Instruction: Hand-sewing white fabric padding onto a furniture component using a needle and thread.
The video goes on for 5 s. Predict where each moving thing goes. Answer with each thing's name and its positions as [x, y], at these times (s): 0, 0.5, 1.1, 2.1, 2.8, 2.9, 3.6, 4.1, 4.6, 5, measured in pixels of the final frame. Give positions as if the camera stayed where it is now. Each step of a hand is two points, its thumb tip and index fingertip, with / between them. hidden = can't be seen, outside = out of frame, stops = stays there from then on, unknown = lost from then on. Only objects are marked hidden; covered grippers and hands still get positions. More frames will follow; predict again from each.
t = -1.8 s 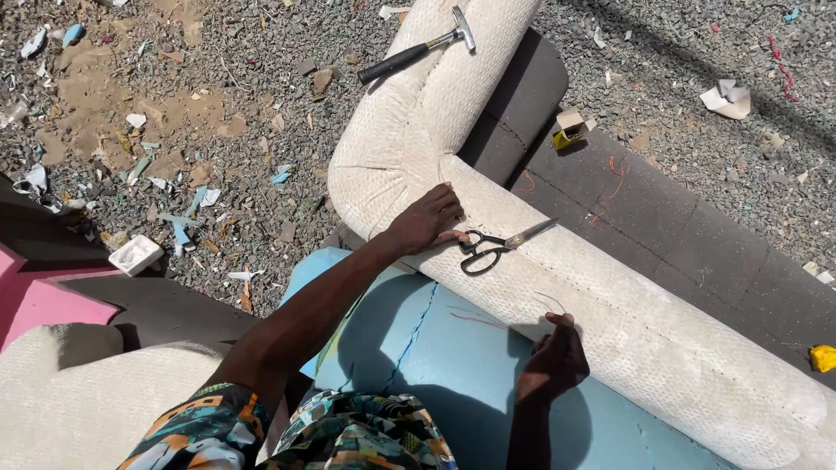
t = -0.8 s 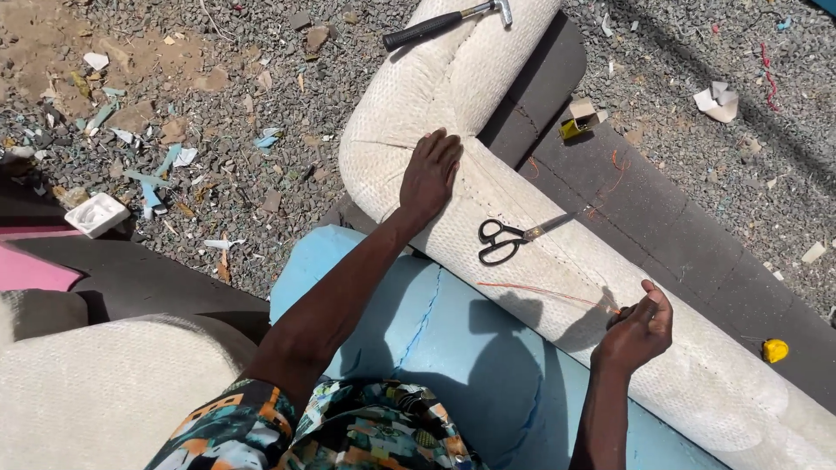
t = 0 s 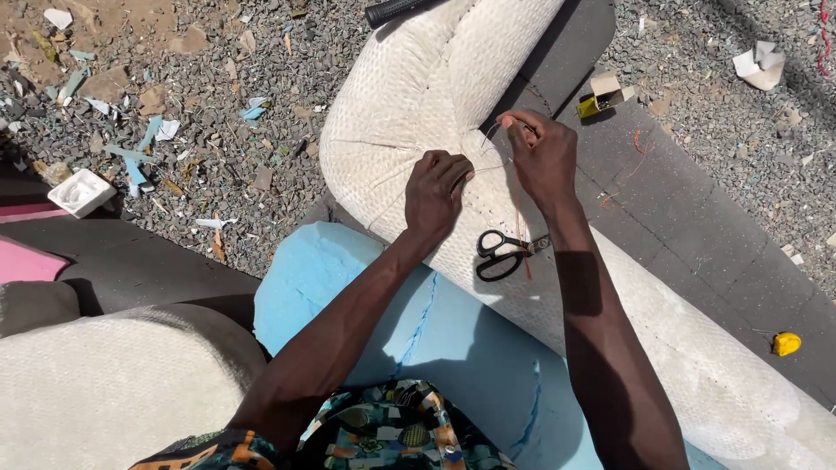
curved needle with orange thread: [489, 133] [463, 131] [460, 129] [462, 135] [465, 150] [462, 152] [476, 144] [449, 186] [530, 278] [602, 314]
left hand: [472, 172]/[473, 173] [473, 171]/[475, 171] [470, 172]/[471, 169] [456, 163]/[456, 166] [467, 166]/[469, 160] [460, 168]/[466, 157] [480, 169]/[477, 168] [448, 183]/[442, 196] [479, 227]/[478, 249] [487, 199]/[484, 179]
right hand: [509, 118]/[500, 117] [476, 107]/[471, 113] [472, 108]/[467, 114] [465, 133]/[484, 117] [466, 135]/[468, 145] [465, 133]/[469, 145] [503, 125]/[512, 116] [456, 209]/[456, 189] [554, 298]/[539, 287] [628, 342]/[609, 333]

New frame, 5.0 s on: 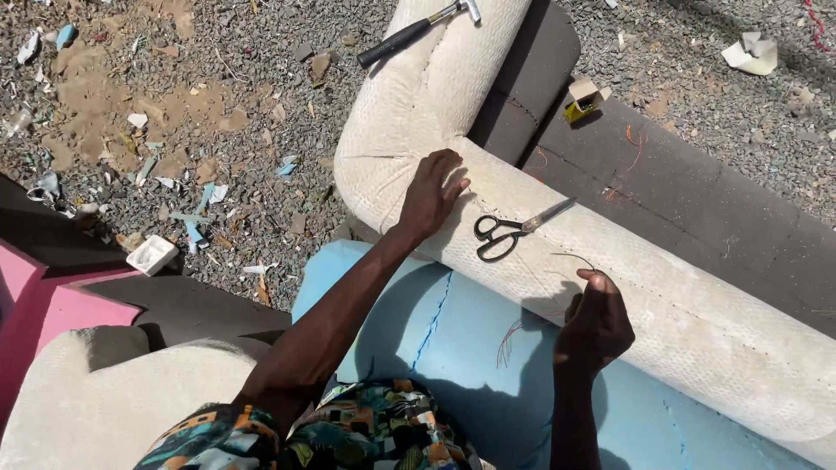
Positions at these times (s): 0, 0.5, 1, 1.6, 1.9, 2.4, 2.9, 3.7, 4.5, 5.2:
curved needle with orange thread: [575, 257] [576, 265] [596, 194] [445, 137] [441, 135] [443, 135] [441, 132] [441, 139] [442, 149] [433, 194]
left hand: [467, 183]/[463, 168] [485, 223]/[449, 226] [446, 168]/[435, 146] [435, 159]/[433, 140] [433, 159]/[432, 140] [432, 160]/[431, 138] [433, 160]/[428, 135] [433, 161]/[429, 137] [438, 172]/[434, 159] [431, 188]/[436, 202]
right hand: [602, 277]/[584, 274] [602, 291]/[579, 285] [602, 211]/[595, 198] [453, 123]/[448, 125] [449, 119]/[444, 124] [446, 120]/[447, 123] [442, 128]/[443, 131] [444, 129]/[444, 136] [445, 142]/[445, 141] [442, 206]/[433, 192]

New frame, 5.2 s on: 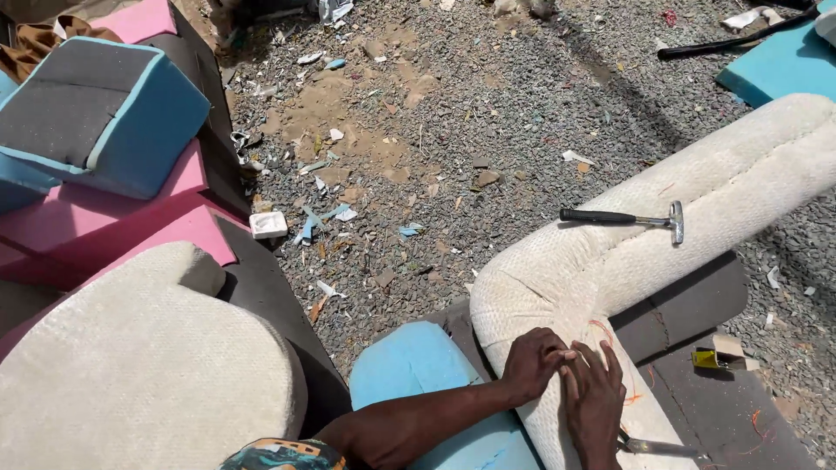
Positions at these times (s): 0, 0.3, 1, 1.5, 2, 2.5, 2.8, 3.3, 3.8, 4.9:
curved needle with orange thread: [570, 355] [560, 411] outside outside [609, 319] [601, 316] [600, 315] [596, 318] [604, 325] [609, 321]
left hand: [577, 352]/[567, 364] [559, 378]/[559, 393] [609, 458]/[576, 433] [593, 336]/[596, 312] [589, 337]/[597, 318] [588, 330]/[598, 316] [588, 331]/[599, 314] [589, 330]/[598, 314] stops
right hand: [570, 370]/[568, 353] [568, 423]/[564, 418] outside outside [626, 315]/[623, 313] [614, 307]/[610, 310] [611, 307]/[607, 312] [602, 313]/[596, 320] [603, 317]/[611, 332] [618, 308]/[612, 329]

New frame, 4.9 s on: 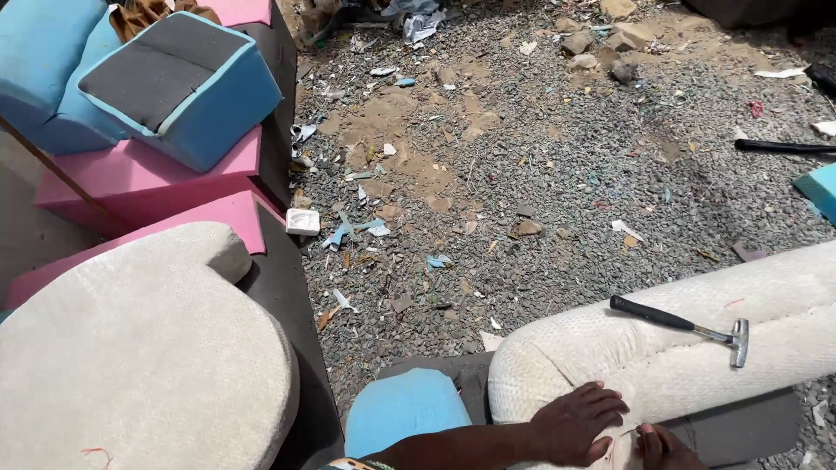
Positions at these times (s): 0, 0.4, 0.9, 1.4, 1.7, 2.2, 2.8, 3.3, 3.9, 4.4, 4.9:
curved needle with orange thread: [632, 431] [617, 435] [618, 429] [609, 462] outside outside outside outside outside [649, 452] [638, 437]
left hand: [608, 442]/[617, 421] [606, 439]/[614, 429] outside/[611, 465] [611, 458]/[603, 465] [584, 462]/outside outside outside outside [614, 454]/[634, 425] [622, 444]/[642, 426] [619, 443]/[643, 410]
right hand: [646, 420]/[633, 440] [622, 425]/[624, 455] [618, 430]/[616, 442] outside/[632, 457] outside outside outside outside outside [671, 464]/[661, 458] [661, 440]/[648, 437]

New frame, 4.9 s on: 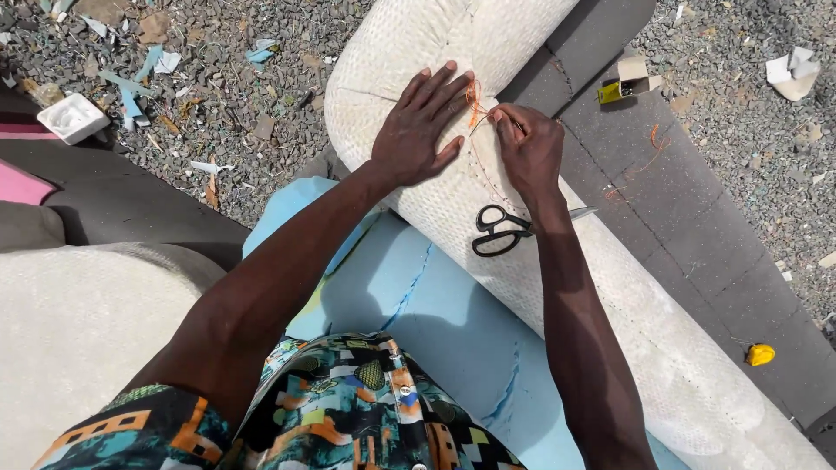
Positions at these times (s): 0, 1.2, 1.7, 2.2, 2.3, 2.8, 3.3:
curved needle with orange thread: [479, 121] [468, 115] [467, 119] [471, 119] [480, 113] [471, 138] [465, 164]
left hand: [467, 140]/[477, 89] [463, 138]/[471, 85] [462, 139]/[471, 86] [462, 137]/[471, 88] [463, 136]/[472, 89] [471, 179]/[468, 159] [461, 172]/[464, 175]
right hand: [498, 110]/[490, 114] [469, 112]/[473, 121] [468, 119]/[476, 127] [475, 116]/[480, 128] [477, 108]/[480, 117] [473, 126]/[474, 130] [480, 184]/[467, 156]

